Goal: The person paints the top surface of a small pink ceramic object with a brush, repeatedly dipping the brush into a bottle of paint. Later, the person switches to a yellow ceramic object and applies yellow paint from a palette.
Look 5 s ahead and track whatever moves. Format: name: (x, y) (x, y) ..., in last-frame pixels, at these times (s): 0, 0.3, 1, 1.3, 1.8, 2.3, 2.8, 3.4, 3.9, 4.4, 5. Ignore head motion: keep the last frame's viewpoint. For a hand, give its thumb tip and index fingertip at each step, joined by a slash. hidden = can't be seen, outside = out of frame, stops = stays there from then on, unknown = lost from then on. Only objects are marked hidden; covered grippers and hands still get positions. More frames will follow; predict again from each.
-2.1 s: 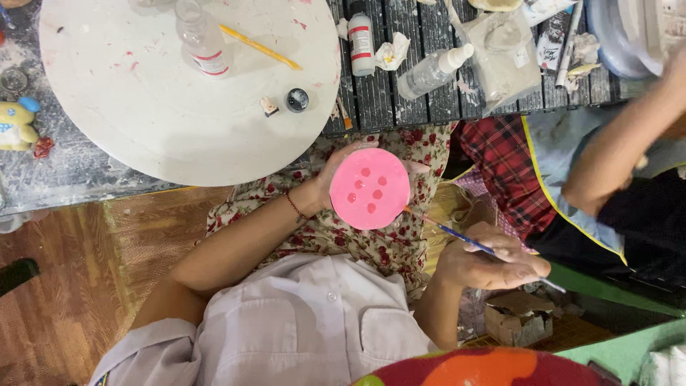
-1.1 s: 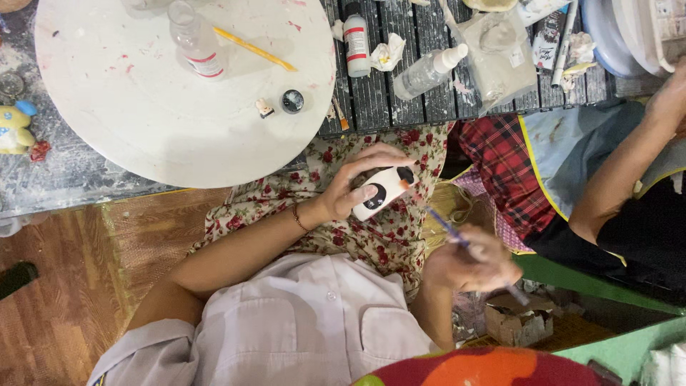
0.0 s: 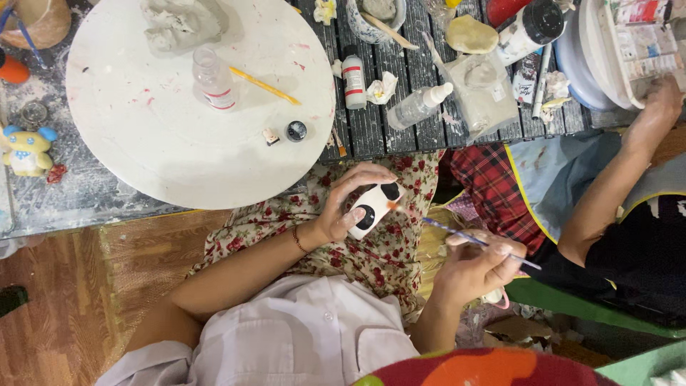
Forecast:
pink-topped cow-pattern ceramic piece: (373, 208) (374, 208) (374, 198) (370, 205) (266, 42) outside outside outside outside outside outside
blue paintbrush: (467, 237) (450, 273) (479, 279) (502, 210) outside outside outside outside outside outside outside
left hand: (361, 211)/(386, 182) (363, 212)/(383, 180) (355, 196)/(377, 166) (316, 179)/(358, 174) (146, 6)/outside outside outside outside outside outside outside
right hand: (505, 247)/(498, 241) (463, 269)/(468, 264) (470, 276)/(505, 281) (653, 77)/(644, 83) (468, 13)/outside outside outside outside outside outside outside

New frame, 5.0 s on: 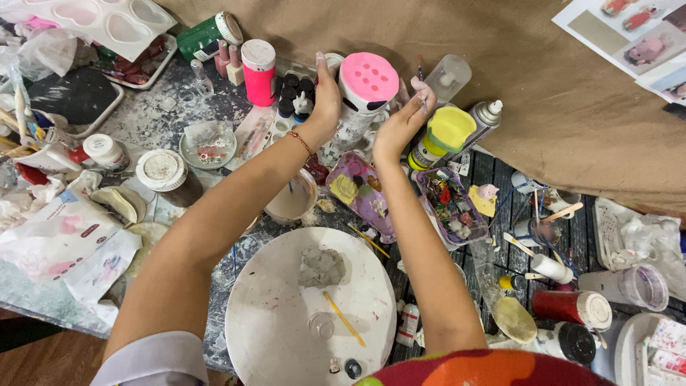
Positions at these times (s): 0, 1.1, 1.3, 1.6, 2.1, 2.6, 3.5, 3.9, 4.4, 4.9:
blue paintbrush: (421, 84) (573, 257) (613, 279) (528, 334) outside outside (517, 350) (513, 325) (476, 306) (494, 321)
clear bottle with red and white label: (322, 325) (322, 325) (322, 325) (322, 325) (322, 325) (337, 328) (399, 283) (407, 272) (403, 271) (391, 300)
black bottle cap: (353, 368) (353, 368) (353, 368) (353, 368) (351, 362) (379, 338) (433, 287) (438, 274) (412, 274) (399, 297)
left hand: (321, 51)/(341, 57) (414, 177)/(421, 163) (463, 203)/(459, 184) (487, 237)/(491, 208) outside/(312, 360) outside/(329, 384) (423, 345)/(439, 311) (431, 315)/(439, 288) (416, 304)/(416, 280) (438, 227)/(429, 200)
right hand: (422, 95)/(414, 86) (573, 255)/(545, 246) (610, 270)/(578, 272) (533, 327)/(530, 332) outside outside (454, 358)/(465, 324) (456, 318)/(469, 294) (437, 308)/(439, 293) (431, 345)/(435, 292)

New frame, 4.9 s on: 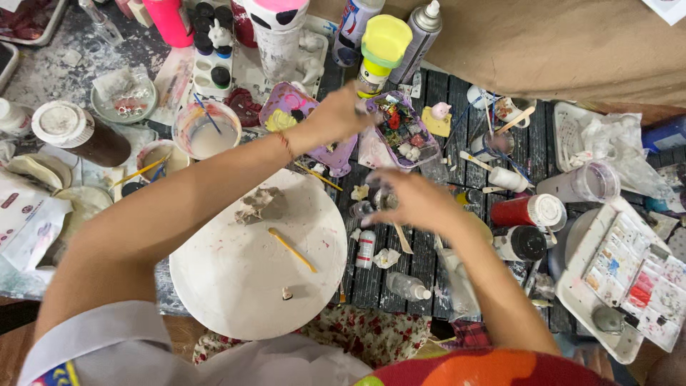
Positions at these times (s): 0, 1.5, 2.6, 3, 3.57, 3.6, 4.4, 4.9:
blue paintbrush: (429, 195) (466, 199) outside outside outside outside outside outside
yellow and green ceramic dish: (387, 39) (402, 193) outside outside outside outside outside outside
left hand: (373, 118)/(363, 93) (353, 141)/(419, 160) outside outside outside outside outside outside
right hand: (370, 227)/(373, 180) (442, 182)/(443, 168) outside outside outside outside outside outside

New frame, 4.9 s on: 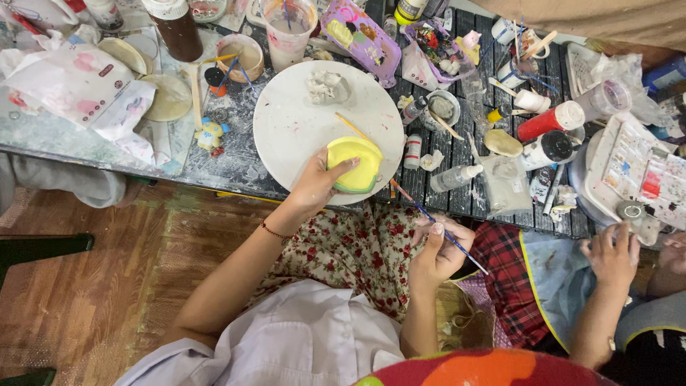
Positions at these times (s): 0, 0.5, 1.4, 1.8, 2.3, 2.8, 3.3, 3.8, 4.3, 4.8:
blue paintbrush: (439, 226) (443, 226) (443, 226) (446, 223) (439, 220) (441, 218) (428, 211) (408, 196) (409, 163) (420, 185)
yellow and green ceramic dish: (354, 165) (354, 161) (350, 157) (349, 158) (347, 155) (349, 161) (317, 153) (308, 146) (314, 149) (339, 174)
small paint-stained stopper: (343, 173) (343, 173) (343, 173) (343, 173) (343, 173) (343, 173) (343, 173) (343, 173) (342, 173) (379, 177)
left hand: (354, 161)/(359, 150) (348, 161)/(353, 145) (321, 134)/(356, 133) (318, 141)/(343, 140) (319, 136)/(339, 139) (323, 145)/(348, 144) (294, 135)/(309, 122) (275, 133)/(297, 120) (288, 132)/(307, 124) (332, 156)/(341, 147)
right hand: (438, 226)/(445, 225) (444, 227)/(448, 224) (457, 229)/(447, 227) (457, 231)/(449, 223) (445, 224)/(448, 224) (447, 227)/(445, 219) (429, 215)/(426, 206) (385, 201)/(383, 204) (341, 181)/(348, 163) (375, 184)/(383, 167)

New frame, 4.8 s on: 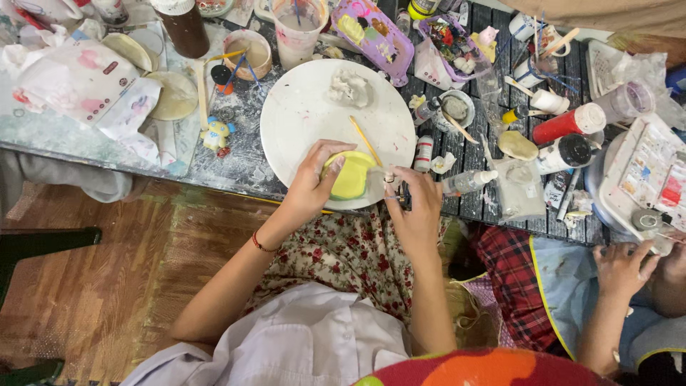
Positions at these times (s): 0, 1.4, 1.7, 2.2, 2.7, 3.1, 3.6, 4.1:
blue paintbrush: (434, 191) (421, 119) (411, 129) (394, 128) stops
small paint-stained stopper: (389, 178) (380, 153) stops
left hand: (342, 159)/(351, 149) (339, 168)/(347, 153) (341, 172)/(349, 155) (340, 168)/(348, 153) (329, 153)/(341, 135) (317, 141)/(333, 125) (328, 150)/(331, 143) (293, 140)/(297, 131)
right hand: (387, 188)/(396, 171) (417, 153)/(416, 136) (399, 161)/(406, 136) (396, 173)/(406, 146) (387, 169)/(391, 147) (380, 152)/(384, 142) (390, 145)/(390, 150) (367, 132)/(366, 126)

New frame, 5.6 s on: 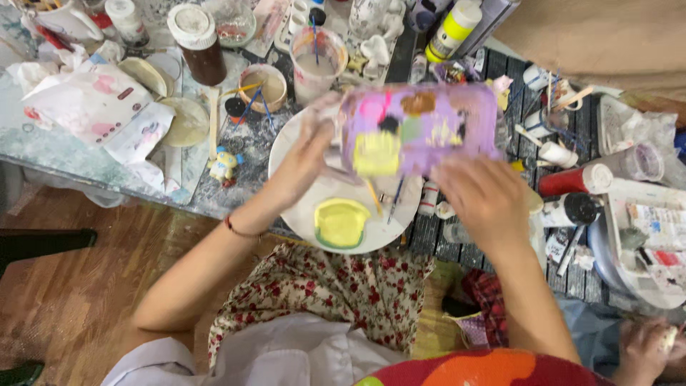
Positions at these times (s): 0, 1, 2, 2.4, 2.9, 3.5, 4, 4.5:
purple paint palette tray: (419, 130) (455, 331) (451, 292) (445, 285) (444, 285) (438, 278) (415, 254) (423, 274)
left hand: (333, 120)/(337, 100) (395, 322)/(407, 300) (388, 325)/(399, 293) (391, 332)/(402, 295) (398, 338)/(407, 293) (389, 332)/(395, 292) (356, 318)/(363, 278) (358, 315)/(370, 281)
right hand: (436, 178)/(443, 174) (447, 379)/(452, 367) (447, 347)/(473, 332) (426, 353)/(433, 332) (422, 352)/(430, 331) (454, 365)/(446, 337) (428, 352)/(424, 323) (422, 349)/(420, 313)

